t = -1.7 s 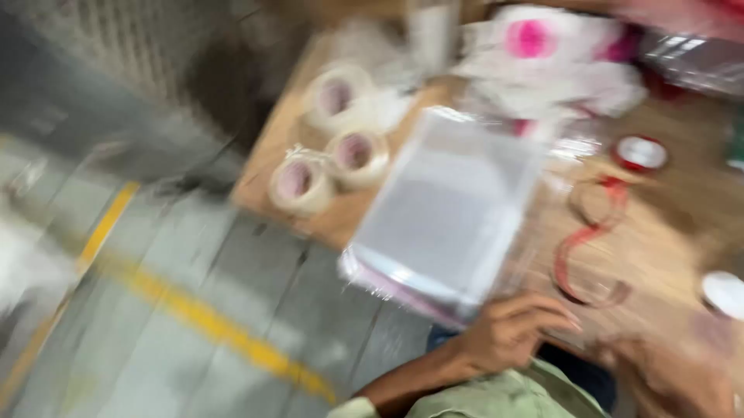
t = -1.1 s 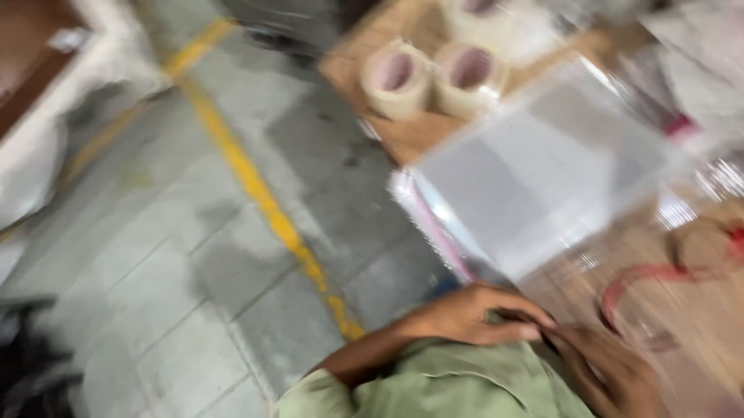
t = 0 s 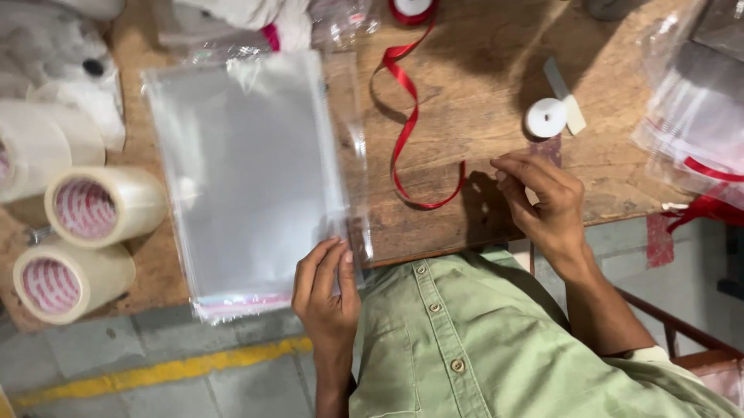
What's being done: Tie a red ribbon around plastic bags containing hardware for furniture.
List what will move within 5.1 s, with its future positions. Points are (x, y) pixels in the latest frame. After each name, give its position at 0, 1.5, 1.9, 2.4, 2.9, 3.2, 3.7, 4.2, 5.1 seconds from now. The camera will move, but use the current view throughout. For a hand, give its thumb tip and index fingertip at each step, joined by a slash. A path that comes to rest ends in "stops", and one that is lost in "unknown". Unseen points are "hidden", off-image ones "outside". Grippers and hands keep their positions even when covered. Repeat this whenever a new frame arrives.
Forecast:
clear plastic bag: (250, 186) (258, 213) (282, 231) (294, 239) (285, 238) (284, 246) (284, 246) (280, 256) (300, 241)
red satin ribbon: (408, 125) (408, 125) (408, 125) (408, 125) (395, 136) (398, 139) (399, 157) (412, 156) (413, 134)
left hand: (347, 255)/(345, 244) (309, 214)/(313, 203) (356, 244)/(362, 236) (381, 242)/(343, 207) (365, 175)/(334, 157) (393, 185)/(380, 173) (407, 207)/(404, 191) (394, 211)/(393, 209) (368, 199)/(366, 192)
right hand: (501, 177)/(493, 162) (439, 188)/(437, 159) (352, 221)/(354, 124) (395, 218)/(396, 155) (452, 180)/(461, 169) (449, 182)/(449, 174) (420, 206)/(419, 162) (408, 211)/(398, 201) (410, 182)/(405, 177)

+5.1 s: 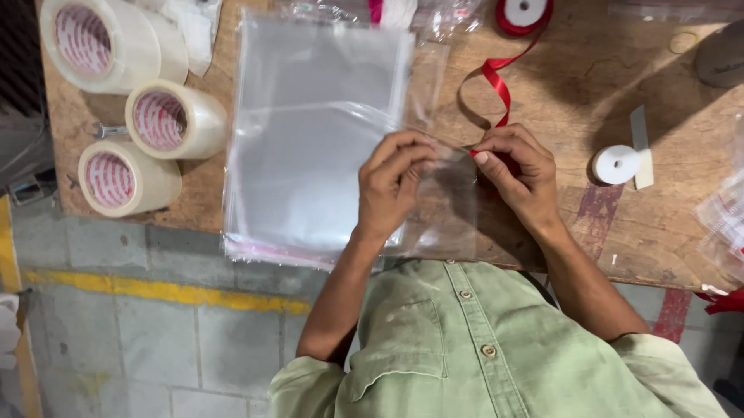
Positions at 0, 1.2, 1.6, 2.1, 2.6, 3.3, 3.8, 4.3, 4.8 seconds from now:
clear plastic bag: (349, 180) (337, 171) (338, 170) (339, 170) (344, 168) stops
red satin ribbon: (505, 104) (479, 123) (478, 123) (482, 120) (482, 123) (488, 126) (486, 126) (500, 115) (490, 123)
left hand: (432, 159)/(434, 151) (430, 177)/(390, 149) (430, 177)/(392, 148) (426, 175)/(391, 146) (426, 173)/(399, 142) (435, 182)/(424, 152) (440, 187)/(424, 151) (435, 182)/(419, 147) (436, 183)/(427, 157)
right hand: (481, 155)/(477, 148) (445, 170)/(447, 160) (444, 178)/(441, 164) (452, 168)/(452, 162) (463, 171)/(455, 163) (448, 177)/(448, 163) (446, 181)/(447, 165) (476, 158)/(469, 149) (476, 171)/(469, 152)

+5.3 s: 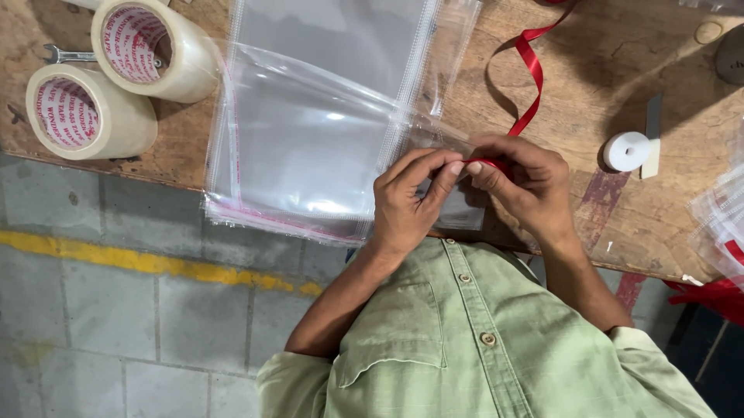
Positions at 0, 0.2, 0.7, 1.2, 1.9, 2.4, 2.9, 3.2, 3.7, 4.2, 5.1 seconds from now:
clear plastic bag: (349, 139) (351, 135) (351, 117) (349, 115) (348, 115) (349, 115) (346, 116) (342, 115) (367, 60) (348, 101) (355, 116)
red satin ribbon: (528, 114) (530, 115) (537, 115) (535, 112) (535, 110) (532, 109) (534, 110) (554, 99) (480, 119) (525, 92) (530, 103)
left hand: (459, 169)/(459, 155) (457, 168)/(455, 158) (454, 170)/(457, 156) (459, 178)/(455, 147) (449, 175)/(452, 144) (458, 175)/(447, 136) (440, 163)/(422, 153) (449, 170)/(441, 163) (462, 131)/(446, 105) (438, 165)/(438, 157) (439, 166)/(437, 150)
right hand: (474, 169)/(473, 147) (468, 178)/(479, 131) (475, 168)/(475, 159) (477, 168)/(482, 158) (478, 171)/(480, 155) (470, 172)/(476, 156) (469, 174)/(465, 141) (466, 171)/(459, 146) (473, 116)/(468, 101) (454, 168)/(451, 139) (451, 173)/(452, 151)

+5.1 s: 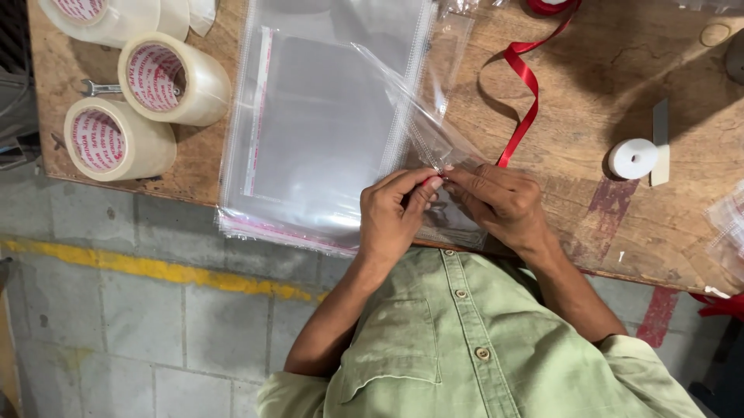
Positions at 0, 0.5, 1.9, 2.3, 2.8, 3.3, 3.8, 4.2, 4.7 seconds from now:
clear plastic bag: (355, 142) (361, 139) (358, 146) (355, 153) (355, 164) stops
red satin ribbon: (527, 120) (531, 122) (551, 132) (522, 131) (518, 129) (526, 134) (519, 130) (530, 122) (530, 120)
left hand: (438, 185)/(436, 169) (435, 187)/(436, 173) (447, 177)/(450, 159) (436, 165)/(445, 147) (443, 169)/(452, 155) (443, 170)/(447, 157) (447, 170)/(447, 155) (442, 182)/(457, 155) (447, 182)/(457, 162)
right hand: (452, 190)/(450, 170) (454, 185)/(451, 169) (459, 195)/(459, 179) (473, 175)/(469, 158) (457, 171)/(466, 157) (477, 169)/(477, 157) (464, 183)/(460, 157) (470, 174)/(465, 153) (464, 165)/(460, 155)

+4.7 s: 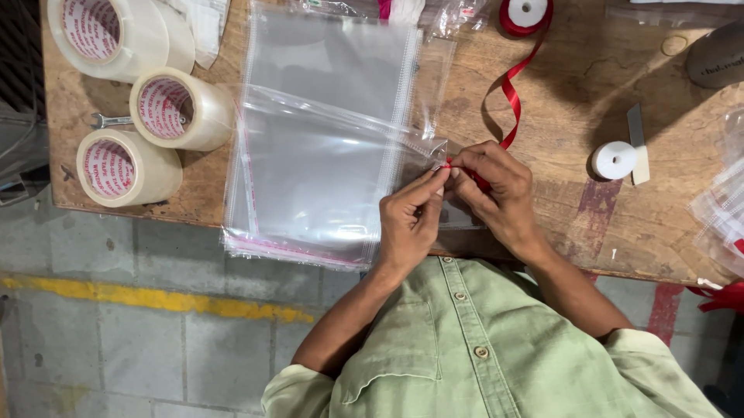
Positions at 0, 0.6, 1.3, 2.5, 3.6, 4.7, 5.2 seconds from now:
clear plastic bag: (352, 172) (347, 164) (358, 161) (360, 161) (358, 176) (361, 180) (374, 186)
red satin ribbon: (514, 128) (506, 126) (513, 121) (519, 119) (514, 129) (501, 127) (495, 125)
left hand: (439, 190)/(447, 170) (442, 183)/(442, 167) (425, 172)/(426, 174) (437, 176)/(434, 165) (416, 160)/(426, 159) (433, 162)/(440, 149) (427, 163)/(437, 154)
right hand: (454, 172)/(450, 164) (451, 177)/(444, 173) (463, 159)/(458, 158) (463, 164)/(455, 154) (445, 174)/(441, 166) (444, 200)/(434, 187) (445, 170)/(448, 154)

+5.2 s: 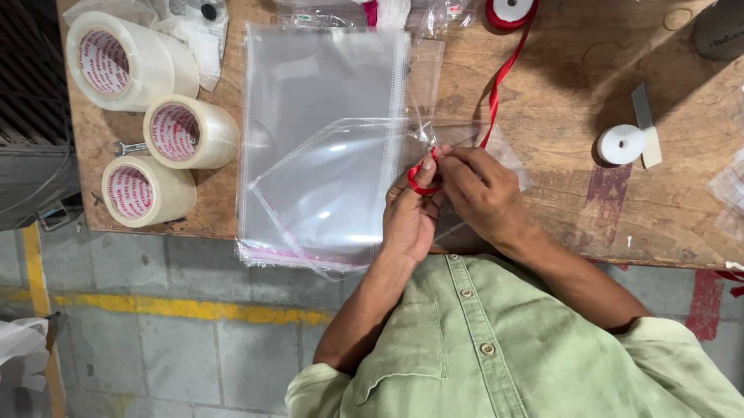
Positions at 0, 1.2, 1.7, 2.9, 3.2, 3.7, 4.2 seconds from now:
clear plastic bag: (374, 192) (361, 195) (360, 200) (363, 197) (363, 199) (358, 195) (361, 183)
red satin ribbon: (492, 122) (484, 108) (498, 108) (503, 110) (500, 106) (496, 91) (521, 87)
left hand: (426, 165)/(436, 155) (424, 187)/(434, 156) (433, 191)/(443, 160) (423, 170)/(428, 166) (418, 170)/(426, 170) (422, 169)/(427, 172) (359, 178)/(333, 135)
right hand: (443, 171)/(444, 155) (453, 163)/(437, 154) (447, 162)/(444, 149) (449, 158)/(441, 151) (456, 134)/(442, 139) (456, 114)/(449, 129) (483, 142)/(480, 127)

